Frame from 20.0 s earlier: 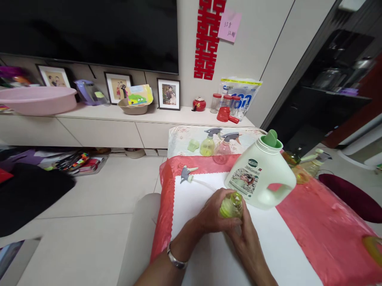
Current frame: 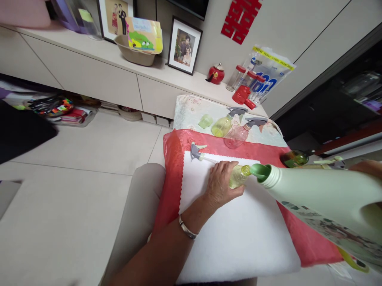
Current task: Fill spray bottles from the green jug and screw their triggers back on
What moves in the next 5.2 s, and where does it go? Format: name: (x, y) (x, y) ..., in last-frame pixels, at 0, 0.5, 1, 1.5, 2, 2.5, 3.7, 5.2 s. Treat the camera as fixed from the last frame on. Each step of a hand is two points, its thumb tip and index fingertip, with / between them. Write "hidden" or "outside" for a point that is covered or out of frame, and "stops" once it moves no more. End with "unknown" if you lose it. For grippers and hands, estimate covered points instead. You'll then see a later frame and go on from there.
translucent yellow-green spray bottle: (238, 176) (237, 176) (234, 178) (232, 175) (228, 175) (237, 184) (236, 189) (236, 189)
grey spray trigger with tube: (196, 152) (196, 152) (196, 152) (196, 152) (196, 152) (196, 152) (197, 153) (264, 123)
pale green detergent jug: hidden hidden (328, 202) (301, 181) (299, 182) (297, 184) (298, 189) (298, 189)
left hand: (241, 185)/(238, 164) (240, 184)/(238, 163) (229, 169)/(234, 163) (240, 184)/(232, 161) (236, 173)/(226, 159) (250, 194)/(239, 173) (200, 162)/(203, 156) (260, 144)/(283, 147)

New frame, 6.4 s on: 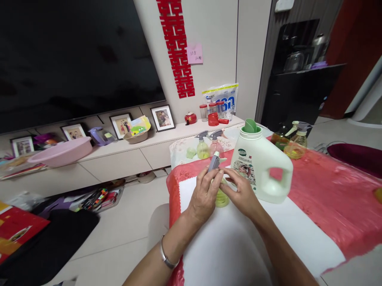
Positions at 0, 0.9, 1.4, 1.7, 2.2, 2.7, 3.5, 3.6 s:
grey spray trigger with tube: (214, 164) (216, 167) (216, 168) (216, 169) (217, 170) (216, 170) (215, 175) (214, 176)
left hand: (216, 184)/(225, 172) (222, 186)/(215, 175) (219, 185)/(214, 173) (217, 184)/(215, 174) (214, 182)/(213, 174) (210, 181)/(210, 177) stops
right hand: (221, 181)/(217, 170) (217, 179)/(214, 171) (216, 180)/(215, 174) stops

